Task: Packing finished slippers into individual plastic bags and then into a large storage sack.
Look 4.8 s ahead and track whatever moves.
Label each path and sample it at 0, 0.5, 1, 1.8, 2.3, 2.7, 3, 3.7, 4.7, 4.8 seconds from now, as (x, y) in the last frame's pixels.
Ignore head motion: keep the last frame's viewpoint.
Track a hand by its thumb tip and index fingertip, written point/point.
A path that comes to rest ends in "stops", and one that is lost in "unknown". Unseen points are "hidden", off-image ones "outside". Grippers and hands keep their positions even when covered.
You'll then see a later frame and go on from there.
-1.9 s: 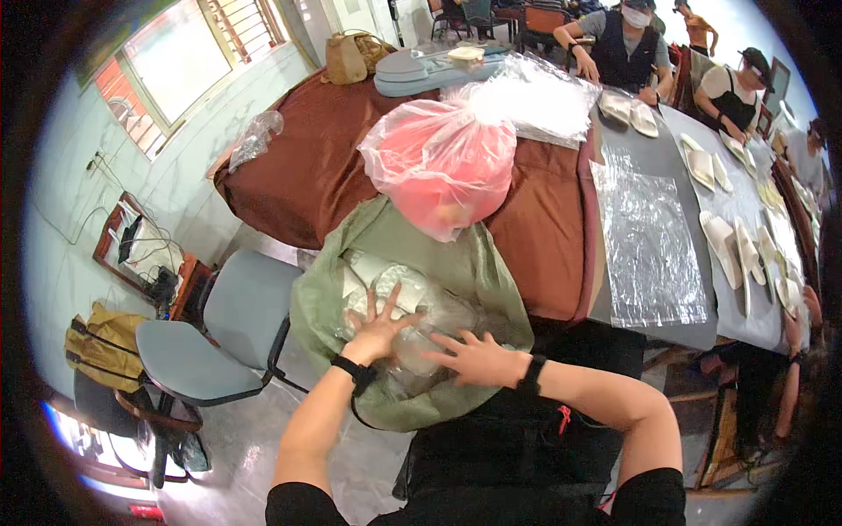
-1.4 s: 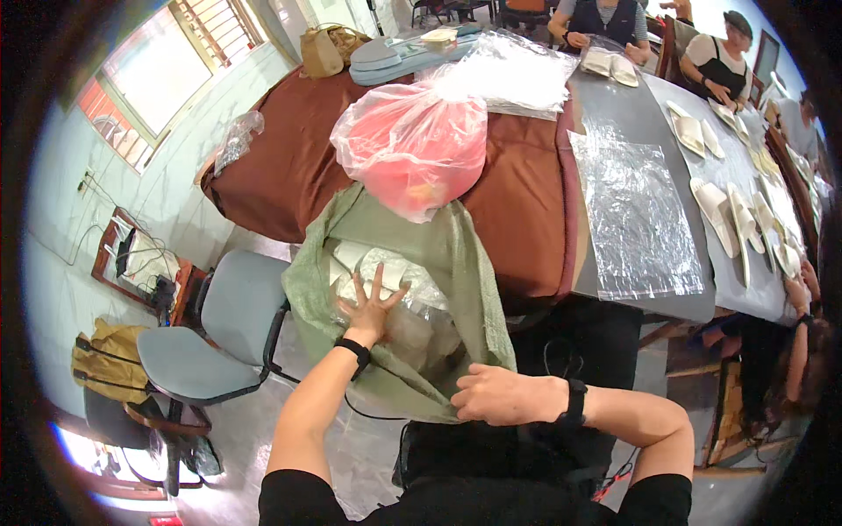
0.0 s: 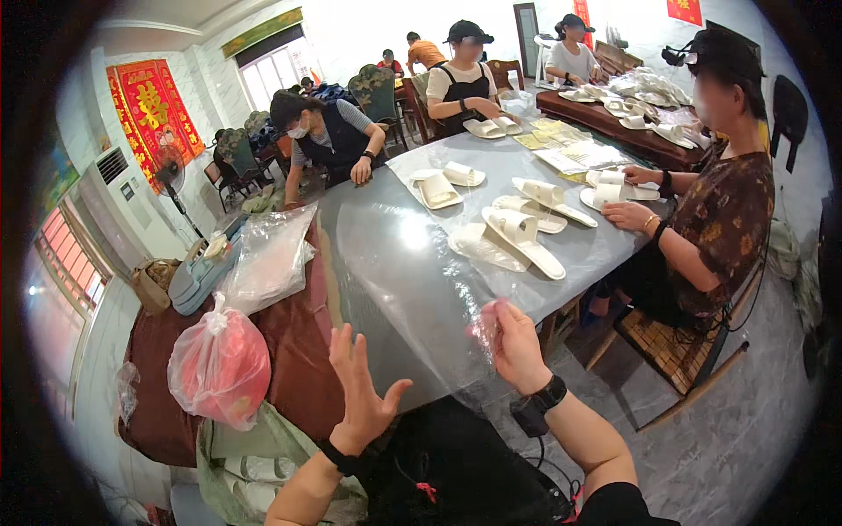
clear plastic bag: (418, 296) (422, 276) (404, 297) (403, 319) (405, 318) (398, 328) (393, 327) (395, 335) (415, 352) (417, 354)
pair of white slippers: (538, 224) (538, 224) (538, 224) (538, 224) (531, 227) (509, 226) (483, 274) (484, 378) (417, 335) (416, 335)
left hand: (411, 382)/(361, 335) (440, 402)/(439, 356) (405, 378)/(407, 361) (392, 385)/(391, 366) (389, 402)/(397, 393) (386, 398)/(399, 371) (390, 388)/(402, 349) (425, 398)/(446, 352) (419, 419)/(458, 387) (420, 420)/(460, 387)
right hand: (498, 301)/(482, 311) (487, 289)/(474, 287) (421, 370)/(414, 363) (551, 232)/(550, 223) (536, 243)/(536, 241) (532, 248)/(527, 240) (535, 301)/(517, 280) (489, 387)/(492, 380) (433, 391)/(407, 370) (437, 395)/(408, 377)

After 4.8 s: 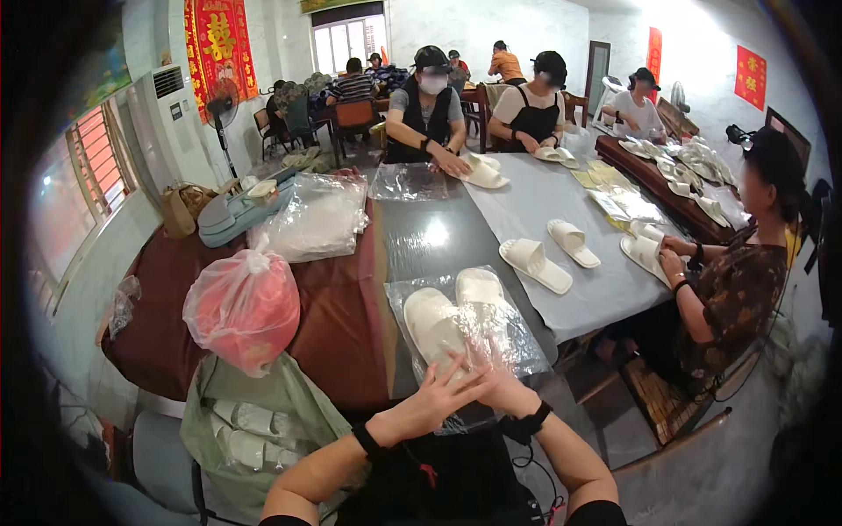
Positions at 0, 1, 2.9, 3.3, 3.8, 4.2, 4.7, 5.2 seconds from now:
green woven storage sack: (266, 437) (266, 437) (279, 447) (272, 446) (255, 440) (247, 426) (256, 442) (258, 443)
clear plastic bag: (467, 342) (467, 338) (307, 381) (267, 452) (304, 482) (309, 439) (283, 471) (298, 465)
pair of white slippers: (462, 326) (459, 324) (310, 380) (268, 459) (303, 481) (309, 439) (283, 471) (298, 465)
left hand: (442, 406)/(492, 383) (418, 407)/(446, 396) (320, 524)/(320, 518) outside outside (226, 521)/(219, 517) outside outside
right hand: (459, 387)/(440, 364) (556, 362)/(526, 347) (367, 339)/(355, 319) (277, 433)/(268, 429) (314, 472)/(314, 463) (324, 434)/(329, 422) (290, 466)/(270, 462) (336, 461)/(319, 466)

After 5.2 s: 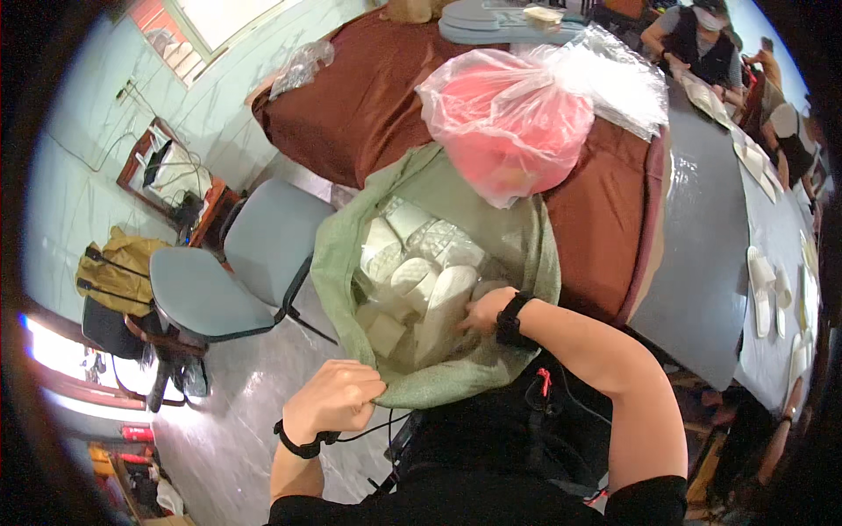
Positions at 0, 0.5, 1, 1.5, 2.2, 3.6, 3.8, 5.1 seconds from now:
green woven storage sack: (434, 279) (463, 266) stops
clear plastic bag: (445, 313) (476, 320) hidden hidden hidden hidden hidden hidden
pair of white slippers: (445, 313) (476, 320) hidden hidden hidden hidden hidden hidden
clear plastic bag: hidden hidden hidden hidden hidden (612, 85) (624, 91) (688, 245)
left hand: (368, 399)/(363, 397) (434, 401)/(455, 365) (634, 415)/(682, 397) (623, 317)/(652, 292) (619, 304)/(639, 270) (638, 328)/(648, 281) (638, 329)/(648, 281) (648, 311)/(665, 309)
right hand: (488, 331)/(462, 323) (572, 335)/(564, 315) (544, 385)/(543, 375) (560, 437)/(570, 432) (696, 351)/(706, 333) (664, 151)/(660, 136) (682, 155)/(680, 139) (711, 351)/(714, 342)

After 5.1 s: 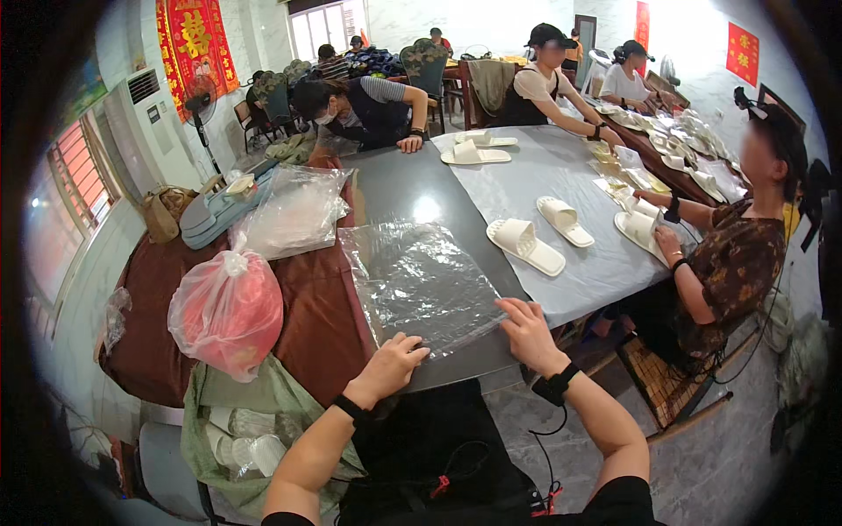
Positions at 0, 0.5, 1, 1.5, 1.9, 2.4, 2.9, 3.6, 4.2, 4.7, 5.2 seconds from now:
clear plastic bag: (421, 287) (418, 285) (428, 305) (425, 288) (440, 293) (414, 279) (429, 314) (429, 314) (428, 315) (439, 306) (453, 321)
pair of white slippers: (545, 234) (545, 234) (545, 234) (545, 234) (545, 234) (545, 234) (545, 234) (531, 239) (534, 245) (500, 397) (462, 334)
left hand: (416, 365)/(427, 352) (419, 361)/(420, 341) (408, 349)/(387, 318) (449, 368)/(403, 319) (433, 362)/(399, 315) (421, 345)/(453, 304) (424, 370)/(437, 347) (425, 374)/(439, 354) (427, 361)/(423, 353) (449, 347)/(442, 332) (473, 368)/(470, 347)
right hand: (511, 335)/(505, 328) (496, 345)/(478, 325) (486, 326)/(482, 321) (486, 318)/(480, 311) (481, 324)/(477, 322) (469, 337)/(459, 336) (558, 259)/(568, 239) (547, 252)/(542, 240) (541, 252)/(535, 245) (522, 410)/(509, 401) (461, 359)/(458, 340)

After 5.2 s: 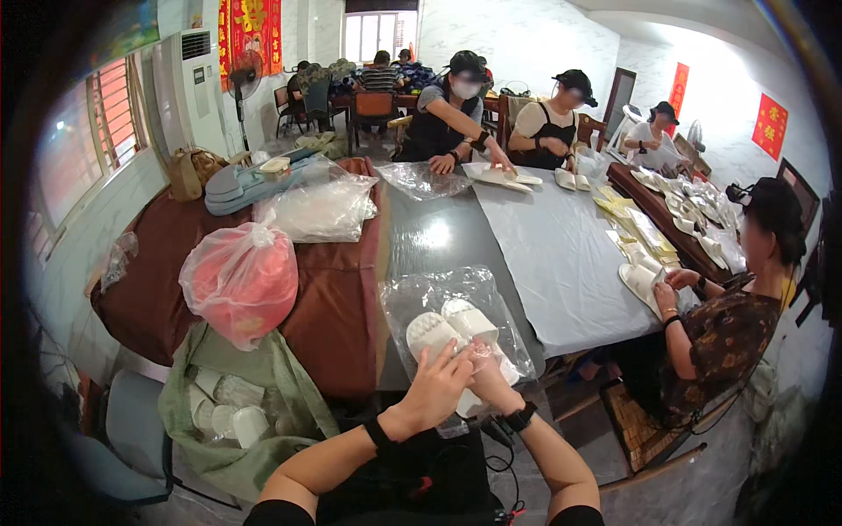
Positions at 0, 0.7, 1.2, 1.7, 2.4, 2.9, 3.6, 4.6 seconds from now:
green woven storage sack: (241, 408) (241, 408) (241, 408) (241, 408) (241, 408) (241, 408) (245, 426) (239, 414)
clear plastic bag: (454, 335) (458, 344) (454, 350) (448, 350) (442, 340) (440, 336) (264, 388) (201, 438)
pair of white slippers: (460, 348) (444, 323) (441, 324) (441, 324) (445, 336) (438, 327) (259, 388) (199, 437)
left hand: (466, 381)/(467, 361) (456, 410)/(466, 382) (427, 434)/(442, 398) (406, 413)/(420, 406) (390, 383)/(388, 354) (366, 406)/(367, 376) (224, 458)/(205, 454) (180, 479)/(162, 450)
right hand: (453, 373)/(454, 355) (436, 351)/(445, 321) (547, 390)/(539, 372) (531, 391)/(516, 378) (492, 371)/(493, 347) (479, 375)/(450, 354) (300, 338)/(291, 343) (202, 441)/(203, 423)

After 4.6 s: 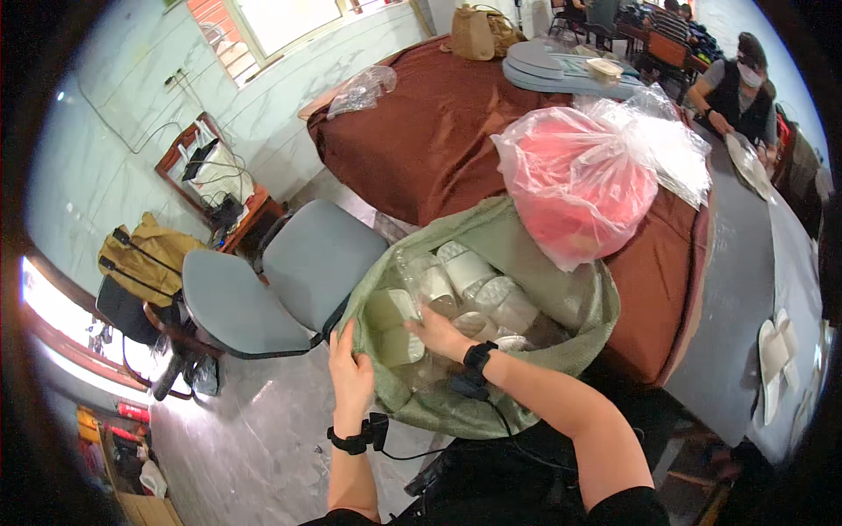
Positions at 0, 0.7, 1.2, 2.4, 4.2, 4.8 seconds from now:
green woven storage sack: (476, 316) (471, 315) (506, 328) (503, 314) stops
clear plastic bag: (410, 322) (425, 293) stops
pair of white slippers: (408, 320) (425, 293) stops
clear plastic bag: hidden hidden hidden (659, 144) (717, 307) (717, 305)
pair of white slippers: (778, 362) (778, 362) (778, 362) (778, 362) (778, 362) (756, 351)
left hand: (353, 360)/(350, 321) (342, 339)/(332, 295) (511, 359)/(504, 335) (625, 326)/(635, 291) (664, 364)/(679, 356) (661, 367)/(684, 359)
right hand: (406, 322)/(415, 300) (538, 417)/(531, 410) (589, 430)/(584, 426) (659, 206)/(661, 182) (757, 383)/(763, 368) (751, 359)/(749, 353)

